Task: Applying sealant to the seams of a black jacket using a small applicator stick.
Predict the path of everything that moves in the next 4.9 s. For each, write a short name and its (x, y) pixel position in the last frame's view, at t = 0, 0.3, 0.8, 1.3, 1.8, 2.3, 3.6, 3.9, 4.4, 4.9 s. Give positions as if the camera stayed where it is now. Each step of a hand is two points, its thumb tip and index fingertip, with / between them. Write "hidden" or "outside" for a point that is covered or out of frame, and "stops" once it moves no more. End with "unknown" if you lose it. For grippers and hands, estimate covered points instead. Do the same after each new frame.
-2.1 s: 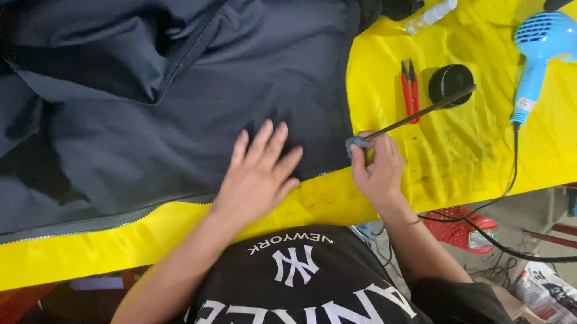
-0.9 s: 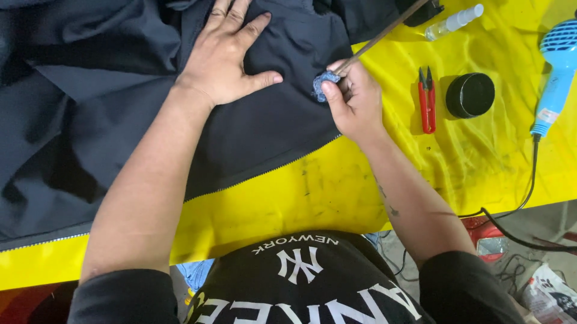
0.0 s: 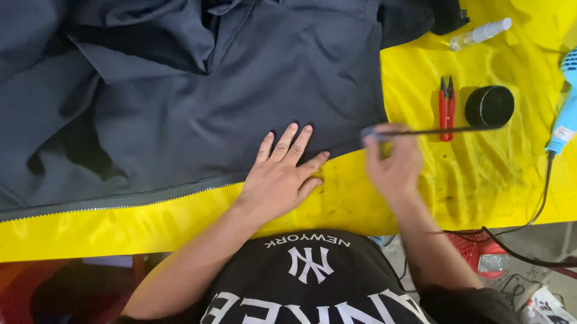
applicator stick with blue cloth wad: (431, 131) (393, 147) (402, 143) (390, 139) (384, 143) (391, 135) (350, 167) (410, 135) (403, 142) (407, 140)
left hand: (320, 181)/(326, 155) (321, 183)/(325, 159) (320, 183)/(324, 161) (319, 186)/(323, 162) (320, 187)/(326, 162) (323, 187)/(325, 163) (309, 199)/(303, 168) (307, 193)/(298, 171) stops
right hand: (370, 139)/(378, 132) (337, 157)/(342, 149) (338, 155)/(346, 150) (337, 151)/(345, 145) (345, 152)/(349, 149) (351, 148)/(357, 143) (317, 168)/(319, 164) (353, 148)/(358, 143) (342, 156)/(345, 147) (344, 158)/(348, 151)

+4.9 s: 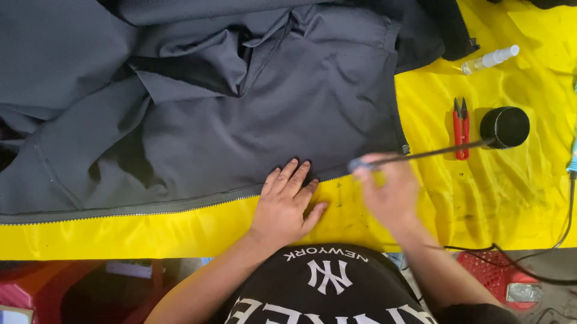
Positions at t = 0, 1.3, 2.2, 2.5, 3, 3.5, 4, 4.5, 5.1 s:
applicator stick with blue cloth wad: (421, 155) (402, 126) (432, 144) (391, 173) (382, 181) (373, 172) (381, 177) (358, 181) (399, 165)
right hand: (361, 171)/(364, 164) (354, 146)/(361, 142) (384, 158)/(387, 153) (342, 178)/(345, 172) (333, 183)/(334, 179) (332, 182)/(333, 175) (337, 182)/(338, 175) (328, 182)/(330, 177) (350, 171)/(353, 168)

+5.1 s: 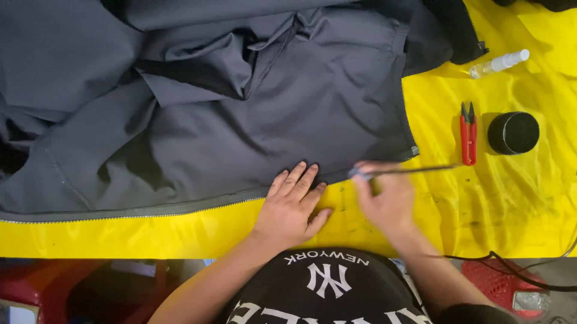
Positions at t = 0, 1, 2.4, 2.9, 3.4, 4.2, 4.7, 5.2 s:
applicator stick with blue cloth wad: (404, 170) (354, 191) (426, 139) (413, 140) (450, 129) (457, 130) stops
left hand: (330, 209)/(325, 186) (311, 200)/(309, 185) (321, 210)/(313, 196) (317, 206)/(314, 191) (326, 204)/(324, 186) (443, 323)/(444, 296) unknown
right hand: (354, 176)/(357, 173) (321, 190)/(323, 186) (380, 151)/(391, 146) (365, 160)/(372, 151) (378, 151)/(387, 146) (389, 144)/(399, 140) (394, 143)/(400, 138) (394, 144)/(400, 138)

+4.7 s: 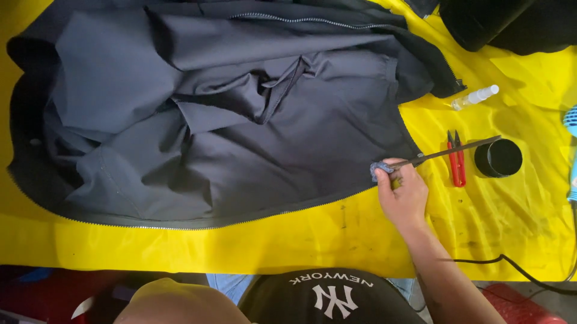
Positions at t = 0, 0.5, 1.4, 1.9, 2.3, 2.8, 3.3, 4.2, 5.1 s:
applicator stick with blue cloth wad: (435, 155) (436, 156) (382, 181) (372, 186) (409, 163) (380, 175) (402, 161) (391, 159) (384, 159)
right hand: (380, 169)/(385, 164) (380, 169)/(386, 164) (342, 193)/(348, 187) (335, 197)/(341, 192) (355, 182)/(359, 179) (334, 193)/(339, 188) (348, 182)/(351, 178) (348, 177)/(353, 174) (338, 180)/(341, 175)

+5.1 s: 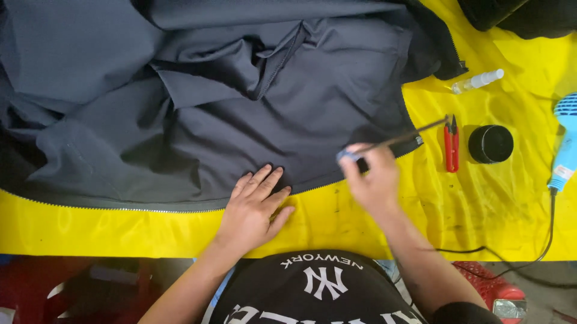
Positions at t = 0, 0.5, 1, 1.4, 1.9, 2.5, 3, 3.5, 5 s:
applicator stick with blue cloth wad: (393, 140) (383, 151) outside (562, 114) (563, 116) (559, 119) (439, 148) (412, 137) (365, 142)
right hand: (342, 161)/(347, 156) (331, 172)/(336, 165) (524, 139)/(523, 143) (500, 139)/(504, 138) (495, 137)/(502, 132) (504, 137)/(509, 136) (380, 168)/(380, 161) (353, 163)/(360, 158) (323, 169)/(328, 161)

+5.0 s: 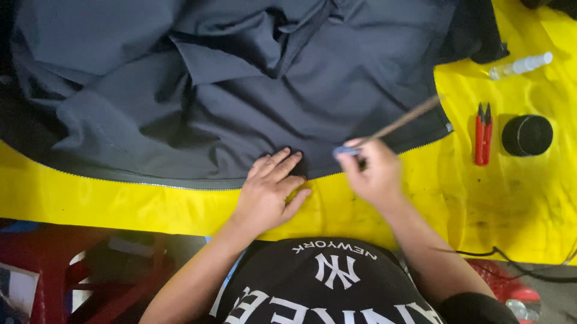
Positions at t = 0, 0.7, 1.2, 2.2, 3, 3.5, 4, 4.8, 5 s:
black zippered jacket: (279, 84) (279, 84) (282, 85) (309, 59) (299, 65) (306, 63) stops
applicator stick with blue cloth wad: (389, 129) (470, 106) (405, 129) (493, 83) (464, 115) (479, 122) (468, 122) (394, 153) (446, 125)
left hand: (308, 190)/(302, 181) (314, 196)/(315, 179) (321, 197)/(320, 181) (372, 113)/(382, 51) (304, 191)/(302, 156) (339, 203)/(334, 165) stops
right hand: (342, 154)/(347, 147) (400, 129)/(410, 125) (350, 155)/(357, 148) (416, 100)/(420, 100) (388, 131)/(399, 126) (403, 138)/(412, 132) (393, 139)/(402, 134) (355, 161)/(357, 155) (389, 144)/(394, 138)

